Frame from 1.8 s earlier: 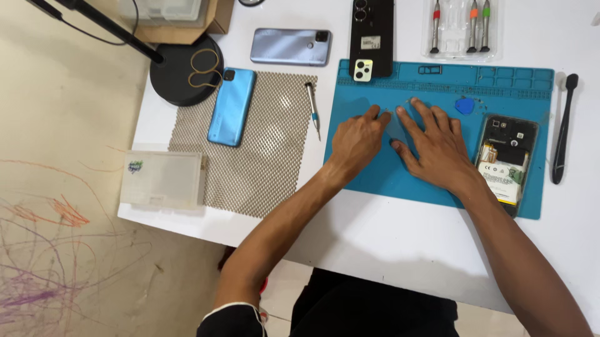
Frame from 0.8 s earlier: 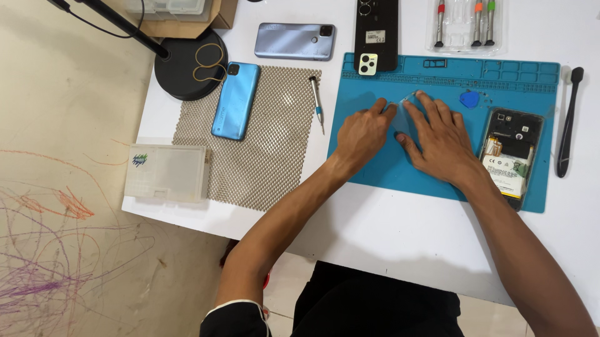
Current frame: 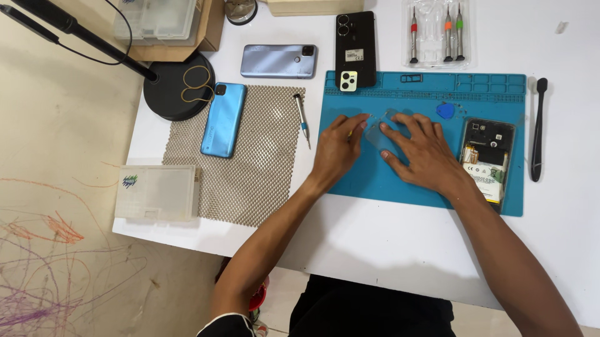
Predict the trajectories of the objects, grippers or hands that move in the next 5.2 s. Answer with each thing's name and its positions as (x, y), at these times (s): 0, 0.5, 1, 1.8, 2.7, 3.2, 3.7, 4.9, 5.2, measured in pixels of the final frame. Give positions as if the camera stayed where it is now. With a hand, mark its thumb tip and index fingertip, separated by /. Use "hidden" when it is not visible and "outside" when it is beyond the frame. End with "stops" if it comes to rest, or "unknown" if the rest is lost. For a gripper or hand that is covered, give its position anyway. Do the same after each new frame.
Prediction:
left hand: (364, 126)/(367, 116) (358, 138)/(357, 134) (356, 142)/(357, 139) (358, 142)/(365, 130) (358, 139)/(366, 129) (358, 136)/(362, 131) (357, 139)/(363, 134) (358, 141)/(359, 137) (353, 144)/(358, 136)
right hand: (383, 157)/(383, 128) (375, 135)/(370, 127) (376, 125)/(377, 125) (380, 134)/(380, 125) (378, 132)/(378, 123) (379, 132)/(379, 120) (377, 129)/(374, 122) (385, 117)/(389, 121) (377, 131)/(384, 126)

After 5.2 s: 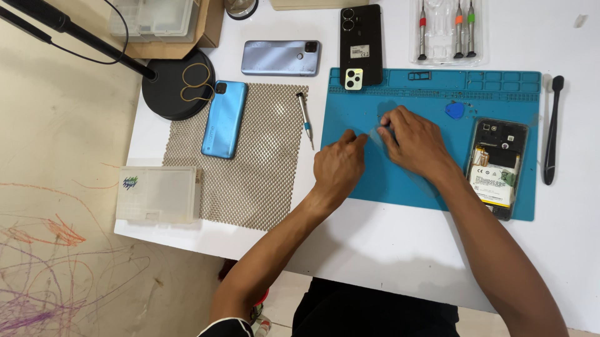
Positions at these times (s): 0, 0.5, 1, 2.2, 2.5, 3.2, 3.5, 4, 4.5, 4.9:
clear plastic phone back cover: (407, 159) (407, 159) (408, 158) (406, 159) (409, 159) (405, 159) (405, 164) (407, 162) (388, 164) (386, 169)
left hand: (356, 145)/(361, 137) (359, 145)/(364, 137) (359, 144)/(363, 136) (359, 145)/(363, 141) (360, 142)/(366, 133) (358, 143)/(356, 141) (358, 146)/(357, 142) (360, 149)/(360, 143) (370, 143)/(370, 137) (370, 148)/(374, 139)
right hand: (380, 132)/(388, 127) (378, 139)/(384, 125) (377, 139)/(384, 125) (378, 142)/(385, 127) (379, 140)/(384, 125) (378, 148)/(371, 123) (382, 125)/(381, 123) (380, 156)/(384, 117) (392, 128)/(392, 122) (387, 140)/(392, 130)

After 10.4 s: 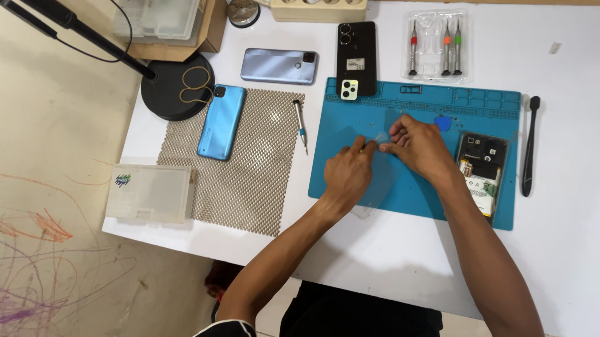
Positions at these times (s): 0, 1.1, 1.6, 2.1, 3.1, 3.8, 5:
yellow-banded precision screwdriver: (361, 151) hidden hidden hidden hidden hidden (350, 162)
left hand: (366, 155)/(372, 143) (367, 151)/(371, 143) (366, 153)/(371, 146) (367, 153)/(371, 147) (367, 152)/(373, 146) (368, 151)/(372, 144) (372, 182)/(353, 160)

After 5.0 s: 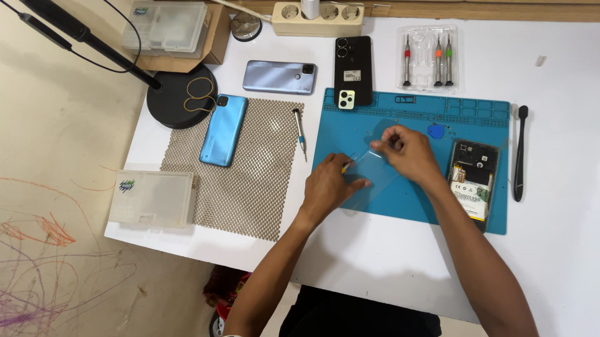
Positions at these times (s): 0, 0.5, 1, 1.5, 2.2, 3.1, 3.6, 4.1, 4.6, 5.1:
clear plastic phone back cover: (371, 174) (382, 159) (383, 165) (387, 152) (387, 150) (398, 174) (392, 162) stops
yellow-banded precision screwdriver: (346, 168) (339, 162) (343, 160) (338, 159) (328, 152) (343, 157) (336, 155) hidden hidden hidden
left hand: (367, 187)/(348, 167) (354, 160)/(352, 161) (366, 158)/(354, 169) (353, 158)/(355, 155) (345, 145)/(349, 143) (357, 145)/(365, 154) (340, 155)/(345, 154) (347, 159)/(347, 151) stops
right hand: (373, 147)/(384, 148) (400, 130)/(403, 126) (378, 153)/(398, 145) (404, 120)/(405, 122) (398, 145)/(405, 129) (379, 180)/(393, 129) (370, 180)/(381, 124) (359, 155)/(380, 124) stops

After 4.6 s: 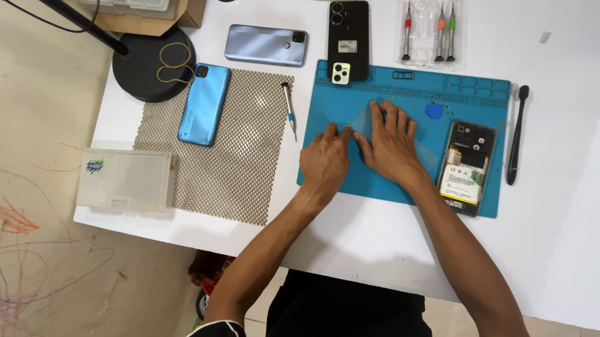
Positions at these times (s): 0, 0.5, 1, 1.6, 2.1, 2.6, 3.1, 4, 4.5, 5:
left hand: (340, 141)/(345, 128) (339, 143)/(345, 131) (351, 134)/(354, 121) (357, 132)/(358, 116) stops
right hand: (356, 137)/(375, 104) (356, 137)/(375, 104) (359, 140)/(376, 105) (362, 144)/(377, 104) (360, 144)/(377, 104) (360, 144)/(377, 106) (361, 147)/(377, 106) (364, 147)/(377, 104) (357, 143)/(377, 106) (357, 143)/(377, 107)

